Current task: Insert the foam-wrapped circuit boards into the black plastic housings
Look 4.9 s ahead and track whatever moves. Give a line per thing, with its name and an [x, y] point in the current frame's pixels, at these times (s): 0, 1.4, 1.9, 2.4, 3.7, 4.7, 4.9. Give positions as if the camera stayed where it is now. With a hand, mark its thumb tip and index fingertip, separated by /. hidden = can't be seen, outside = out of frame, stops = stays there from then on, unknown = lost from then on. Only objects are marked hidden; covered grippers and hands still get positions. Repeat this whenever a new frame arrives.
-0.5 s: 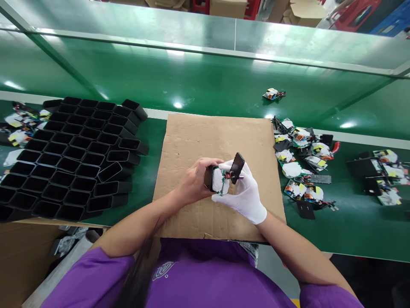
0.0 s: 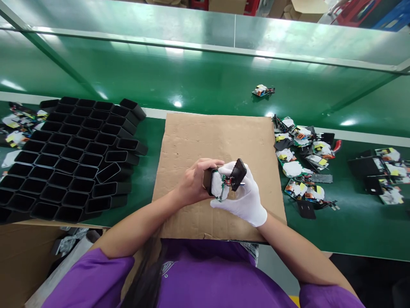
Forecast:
black plastic housing: [208, 180] [216, 167] [214, 166] [215, 164] [196, 155] [193, 174] [195, 175]
foam-wrapped circuit board with black cap: [219, 185] [221, 169] [218, 167] [219, 162] hidden [188, 155] [189, 156]
left hand: [225, 192]/[218, 169] [217, 173]/[218, 158] [219, 170]/[218, 161] [219, 169]/[220, 153] [192, 142]/[205, 149] [186, 166]/[203, 168] [189, 166]/[205, 168]
right hand: [207, 202]/[216, 171] [211, 178]/[216, 152] [211, 176]/[212, 154] [212, 172]/[212, 151] [226, 168]/[222, 152] [216, 175]/[209, 167] [216, 177]/[208, 170]

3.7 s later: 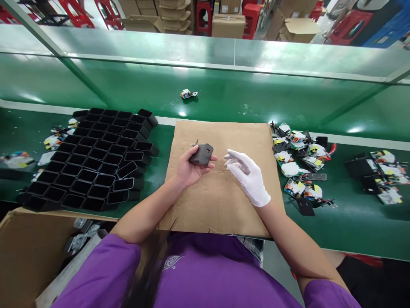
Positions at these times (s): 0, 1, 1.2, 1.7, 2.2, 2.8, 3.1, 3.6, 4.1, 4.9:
black plastic housing: [202, 155] [200, 169] [202, 169] [204, 168] [200, 169] [215, 164] [216, 160] [253, 149] [258, 153] [280, 175]
foam-wrapped circuit board with black cap: hidden [197, 152] [198, 153] [198, 152] [197, 152] [215, 160] [222, 157] [257, 142] [253, 148] [292, 150]
left hand: [199, 144]/[210, 150] [195, 160]/[209, 164] [198, 160]/[211, 165] [201, 161]/[212, 163] [195, 160]/[207, 163] [222, 171]/[218, 153] [219, 163]/[216, 153] [220, 161]/[218, 156] [221, 164]/[220, 159] [221, 166]/[220, 160]
right hand: [228, 165]/[225, 152] [220, 172]/[213, 165] [220, 173]/[213, 167] [224, 172]/[219, 164] [220, 177]/[216, 169] [218, 169]/[217, 151] [217, 166]/[221, 149] [242, 152]/[248, 139] [247, 158]/[252, 145] [294, 153]/[264, 149]

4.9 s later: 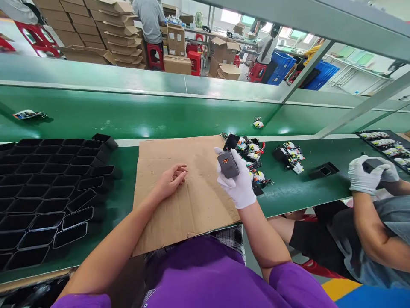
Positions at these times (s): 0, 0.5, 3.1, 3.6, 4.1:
black plastic housing: [228, 165] [225, 172] hidden hidden [295, 153]
right hand: [231, 148]/[214, 150] [222, 153]/[207, 157] [194, 208]/[190, 187] unknown

